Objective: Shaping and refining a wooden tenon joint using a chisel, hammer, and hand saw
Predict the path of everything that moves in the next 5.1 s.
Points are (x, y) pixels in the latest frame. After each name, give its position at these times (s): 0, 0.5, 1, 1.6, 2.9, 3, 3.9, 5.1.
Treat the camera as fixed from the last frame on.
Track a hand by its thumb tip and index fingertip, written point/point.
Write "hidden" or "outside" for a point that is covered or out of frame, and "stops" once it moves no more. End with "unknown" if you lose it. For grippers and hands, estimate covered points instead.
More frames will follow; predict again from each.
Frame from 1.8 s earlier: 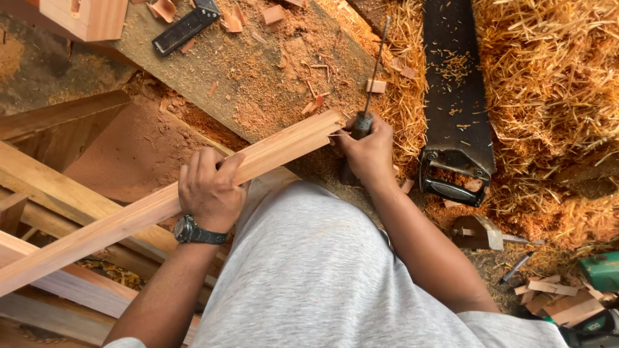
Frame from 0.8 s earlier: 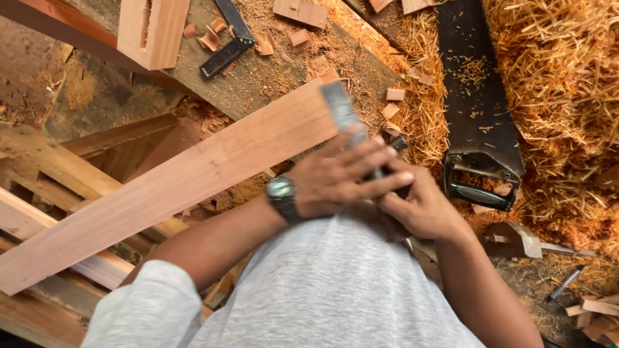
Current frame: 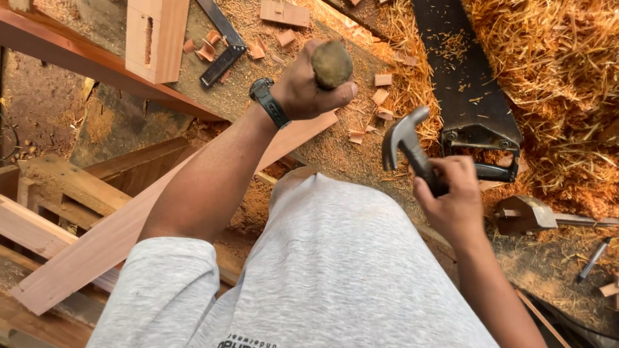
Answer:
long wooden board with tenon: (150, 208) (150, 208) (150, 208) (150, 208) (176, 203) (179, 193) (185, 168) (196, 175)
wide chisel with wooden handle: (330, 66) (300, 49) (297, 64) (304, 90) (442, 140) (448, 140) (426, 139) (363, 134)
claw hammer: (424, 166) (403, 112) (414, 102) (413, 119) (380, 171) stops
left hand: (354, 93)/(338, 62) (341, 61)/(341, 58) (342, 73)/(332, 89) (350, 81)/(338, 101) (290, 140)/(288, 91) (295, 147)/(290, 85) (272, 127)/(283, 77) (289, 141)/(289, 86)
right hand: (417, 183)/(430, 171) (410, 148)/(429, 103) (424, 132)/(450, 88) (426, 147)/(446, 108) (437, 164)/(441, 136) (445, 157)/(457, 118) (421, 153)/(418, 115) (362, 153)/(356, 125)

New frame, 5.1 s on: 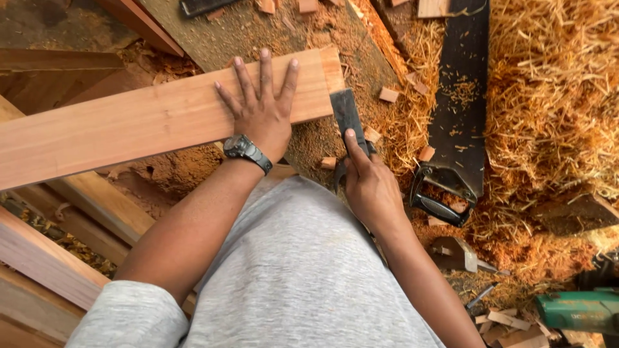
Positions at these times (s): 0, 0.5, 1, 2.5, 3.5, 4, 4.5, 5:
long wooden board with tenon: (145, 123) (143, 129) (134, 134) (145, 143) (135, 142) (132, 142) stops
wide chisel with wooden handle: (355, 143) (354, 139) (353, 139) (352, 129) (354, 137) (353, 132) (357, 116) (349, 123)
left hand: (272, 120)/(293, 60) (273, 118)/(293, 60) (268, 120)/(293, 61) (260, 118)/(292, 58) (266, 119)/(293, 60) (272, 120)/(292, 59) (259, 122)/(292, 59) (260, 120)/(292, 58)
right hand: (349, 162)/(350, 131) (349, 154)/(350, 122) (350, 154)/(349, 121) (348, 145)/(346, 113) (349, 157)/(351, 123) (351, 148)/(349, 117) (353, 134)/(357, 100) (343, 139)/(344, 109)

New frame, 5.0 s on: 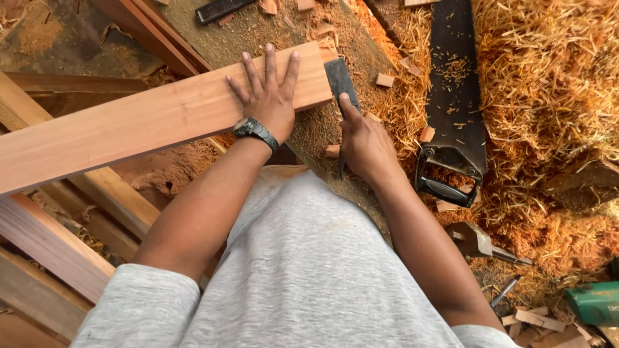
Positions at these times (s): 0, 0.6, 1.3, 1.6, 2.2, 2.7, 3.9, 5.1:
long wooden board with tenon: (150, 120) (153, 119) (151, 120) (159, 118) (159, 115) (162, 121) (151, 125) (94, 227)
wide chisel with wooden handle: (349, 106) (350, 106) (366, 101) (356, 128) (355, 125) (352, 123) (393, 81) (390, 95)
left hand: (267, 112)/(294, 52) (273, 112)/(294, 54) (271, 111)/(294, 53) (270, 111)/(294, 54) (271, 111)/(295, 54) (269, 111)/(295, 54) (262, 122)/(300, 67) (201, 228)/(264, 164)
right hand: (344, 121)/(343, 95) (347, 121)/(345, 93) (365, 122)/(366, 88) (354, 148)/(354, 119) (353, 144)/(352, 117) (352, 140)/(350, 113) (386, 106)/(405, 71) (339, 122)/(340, 120)

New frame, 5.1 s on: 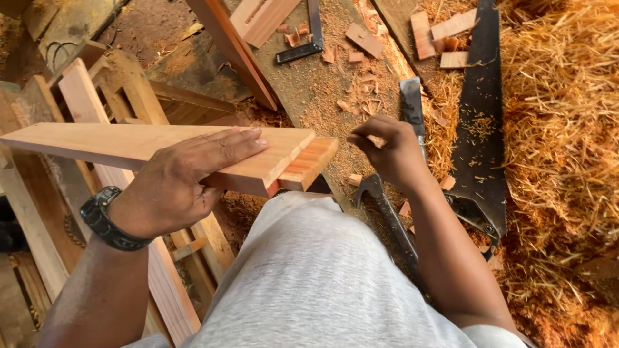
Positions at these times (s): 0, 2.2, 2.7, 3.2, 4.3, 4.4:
long wooden board with tenon: (145, 145) (94, 124) (13, 90) (77, 101) (185, 112) (187, 111)
left hand: (212, 182)/(263, 139) outside outside (132, 62)/(171, 73) (266, 114)/(240, 75) (281, 116)/(254, 76)
right hand: (348, 140)/(350, 139) (308, 173)/(312, 186) unknown

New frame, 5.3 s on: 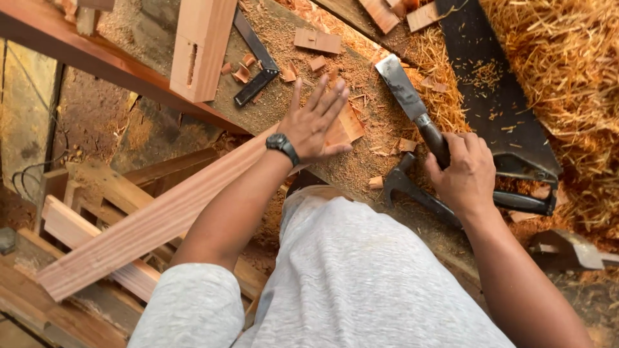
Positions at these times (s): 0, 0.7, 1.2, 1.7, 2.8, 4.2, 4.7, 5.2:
long wooden board with tenon: (193, 201) (254, 167) stops
wide chisel with wooden handle: (422, 118) (405, 57) (345, 53) (347, 85) (351, 85) (347, 75) stops
claw hammer: (426, 200) (426, 200) (426, 200) (436, 206) (436, 206) (434, 213) (481, 176) (445, 163)
left hand: (352, 147)/(348, 89) (408, 97)/(412, 66) (365, 79)/(386, 65) (385, 110)/(365, 106) (390, 108)/(362, 104) (384, 95)/(363, 95) (382, 97)/(363, 99) (373, 95)/(362, 98)
right hand: (432, 158)/(446, 137) (385, 129)/(455, 86) (416, 175)/(420, 206) (433, 218)/(452, 200) (434, 218)/(450, 199) (430, 226)/(444, 208) (472, 209)/(499, 184) (448, 210)/(482, 174)

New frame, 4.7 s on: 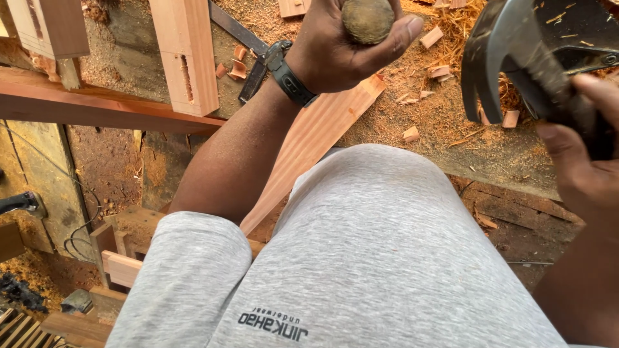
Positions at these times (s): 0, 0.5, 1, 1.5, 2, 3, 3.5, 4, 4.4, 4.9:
wide chisel with wooden handle: (367, 19) (364, 23) (360, 24) (352, 28) (344, 23) (342, 27) (334, 21) (323, 19) (315, 21) hidden
claw hammer: (546, 82) (500, 79) (498, 77) (495, 74) (485, 63) (484, 59) (456, 49) (455, 41) (449, 38) (441, 30)
left hand: (419, 26)/(394, 40) (403, 31)/(389, 40) (395, 30)/(381, 40) (400, 41)/(393, 45) (400, 46)/(388, 45) (375, 47)/(361, 53) (384, 51)/(365, 58) (382, 52)/(368, 59) (382, 36)/(361, 41) (378, 34)/(372, 40)
right hand: (546, 123)/(575, 83) (531, 131)/(567, 74) (532, 131)/(567, 75) (525, 128)/(559, 71) (507, 116)/(541, 62) (507, 115)/(539, 64) (480, 105)/(493, 58) (475, 105)/(488, 57) (470, 101)/(475, 54) (476, 100)/(470, 56)

